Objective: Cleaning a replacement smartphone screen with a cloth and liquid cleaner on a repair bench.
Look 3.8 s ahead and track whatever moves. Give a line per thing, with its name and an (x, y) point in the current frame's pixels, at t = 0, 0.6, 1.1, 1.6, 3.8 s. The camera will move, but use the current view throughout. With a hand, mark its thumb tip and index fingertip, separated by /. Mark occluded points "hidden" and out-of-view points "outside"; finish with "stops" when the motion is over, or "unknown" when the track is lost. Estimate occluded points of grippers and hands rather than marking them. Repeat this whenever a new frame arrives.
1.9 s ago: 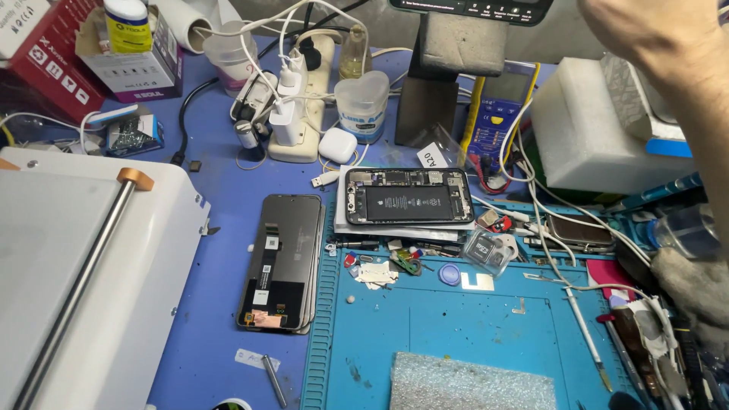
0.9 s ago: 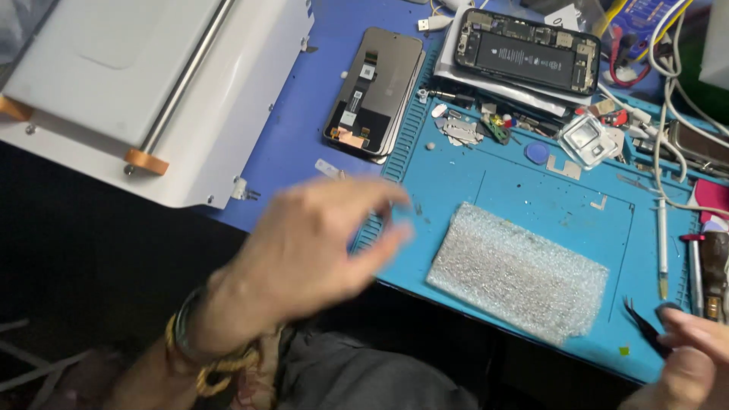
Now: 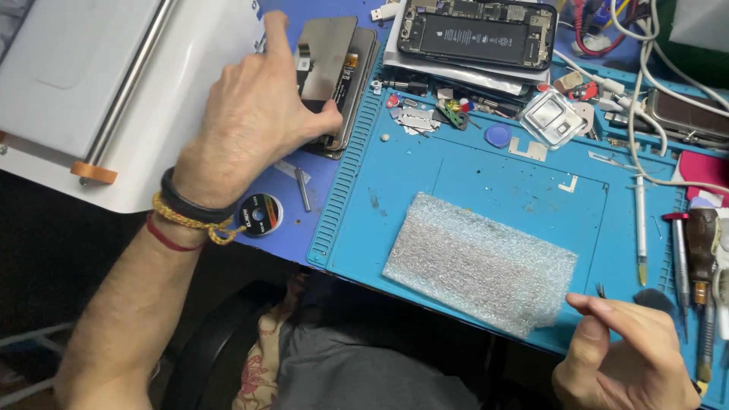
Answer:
cracked smartphone screen with black flex cable: (323, 66) (354, 162) (466, 232) (580, 270) (478, 263)
left hand: (329, 103)/(283, 36) (295, 190)/(403, 174) (439, 277)/(478, 223) (327, 243)/(331, 232) (456, 291)/(470, 211)
right hand: (597, 306)/(601, 300) (603, 297)/(601, 289) (495, 253)/(499, 215) (631, 342)/(645, 380) outside

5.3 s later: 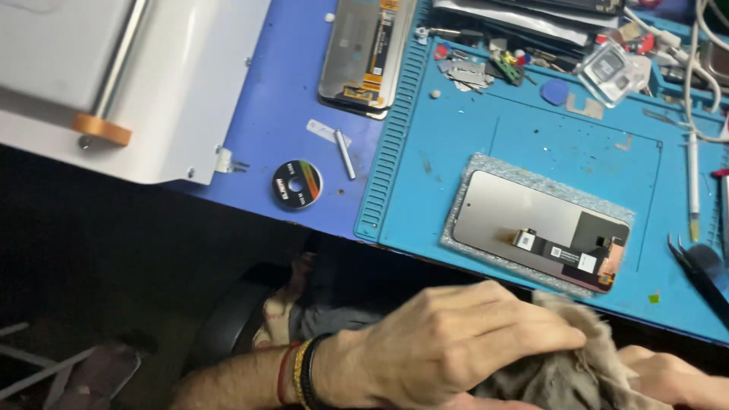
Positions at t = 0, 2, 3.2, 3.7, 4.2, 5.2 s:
gray cleaning cloth: (569, 364) hidden hidden (523, 337) (530, 367) (551, 339)
right hand: outside/(638, 393) outside outside/(663, 369) (540, 345)/(534, 346) (556, 390)/(519, 360) outside

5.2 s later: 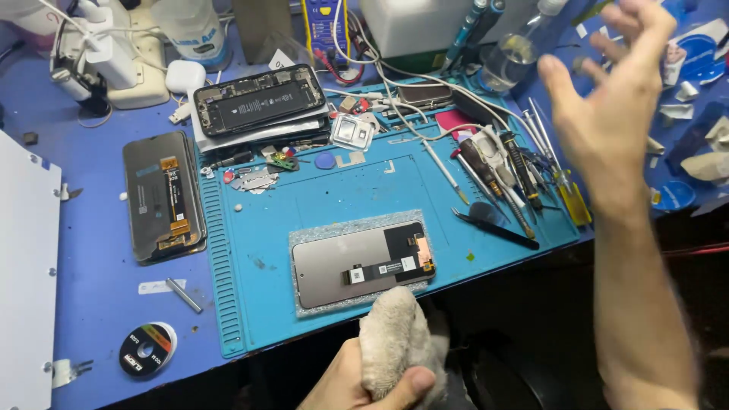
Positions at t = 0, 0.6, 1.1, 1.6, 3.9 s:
gray cleaning cloth: (396, 339) (400, 341) (390, 347) (356, 403) (328, 385)
clear spray bottle: (513, 57) (513, 209) outside outside hidden
left hand: (429, 372)/(432, 347) (404, 355)/(419, 326) (373, 357)/(394, 383) outside/(366, 368) outside

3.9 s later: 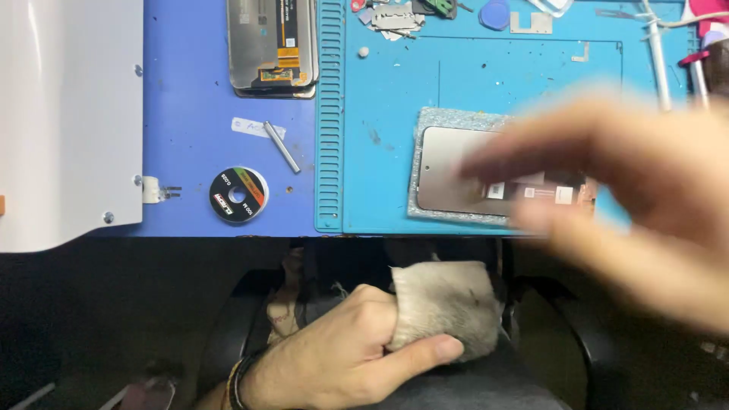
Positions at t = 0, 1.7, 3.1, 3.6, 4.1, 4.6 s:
cracked smartphone screen with black flex cable: (496, 173) (504, 173) (465, 186) (450, 196) (500, 169) (506, 174)
gray cleaning cloth: (447, 307) hidden (495, 157) (462, 161) (543, 203) (661, 264)
left hand: (455, 346)/(412, 354) (541, 209)/(552, 184) (508, 232)/(517, 216) (505, 231)/(517, 210) (561, 246)/(580, 227) (632, 276)/(652, 228)

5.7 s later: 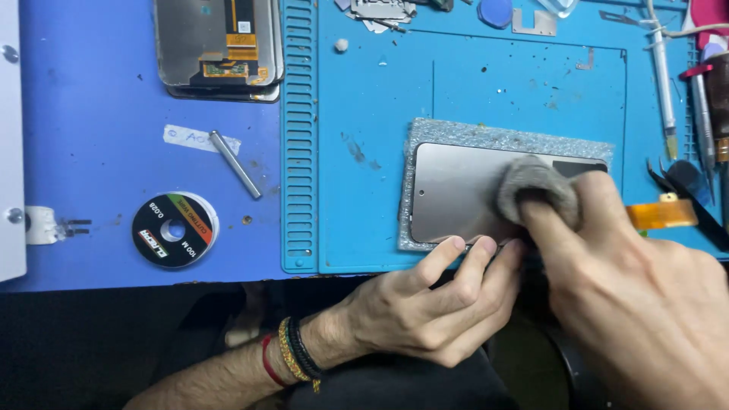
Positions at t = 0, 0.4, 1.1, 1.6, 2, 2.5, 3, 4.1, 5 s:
cracked smartphone screen with black flex cable: (496, 196) (500, 191) (489, 188) (494, 186) (503, 195) (503, 196) (507, 197) (554, 199) (540, 194)
gray cleaning cloth: (538, 191) (480, 179) (464, 163) (469, 224) (505, 255) (460, 256) (481, 260) (561, 273) (656, 206)
left hand: (501, 300)/(507, 271) (489, 304)/(497, 281) (481, 309)/(494, 281) (476, 312)/(487, 293) (455, 276)/(464, 182) (437, 271)/(434, 168) (446, 263)/(437, 173) (545, 244)/(569, 135) (593, 256)/(604, 229)
right hand: (539, 253)/(529, 221) (511, 244)/(490, 208) (505, 220)/(496, 206) (544, 270)/(484, 247) (533, 302)/(498, 271) (532, 300)/(470, 260) (528, 288)/(484, 269) (598, 292)/(566, 281) (668, 233)/(633, 209)

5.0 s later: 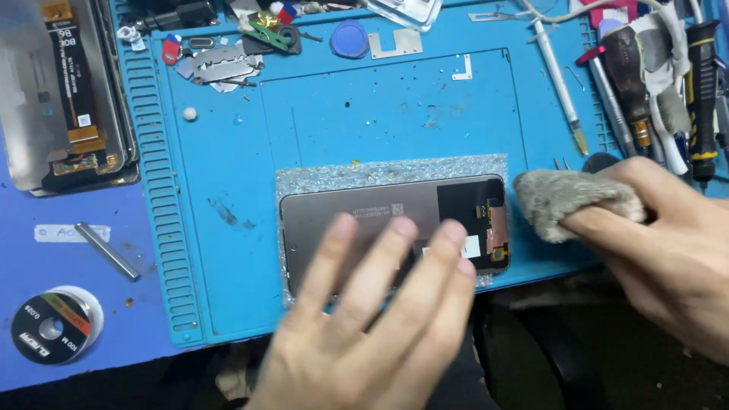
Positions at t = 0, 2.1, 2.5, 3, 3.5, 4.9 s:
cracked smartphone screen with black flex cable: (393, 228) (375, 162) (267, 213) (241, 186) (243, 176) (197, 182)
gray cleaning cloth: (575, 202) (606, 251) (481, 282) (434, 267) (440, 242) (436, 264)
left hand: (455, 288)/(461, 257) outside/(388, 251) (275, 227)/(283, 131) (256, 189)/(242, 106) (279, 187)/(235, 100) (287, 239)/(204, 146)
right hand: (592, 230)/(554, 207) (518, 292)/(521, 242) (462, 276)/(444, 248) (417, 272)/(428, 279) (424, 256)/(420, 250) (404, 268)/(426, 276)

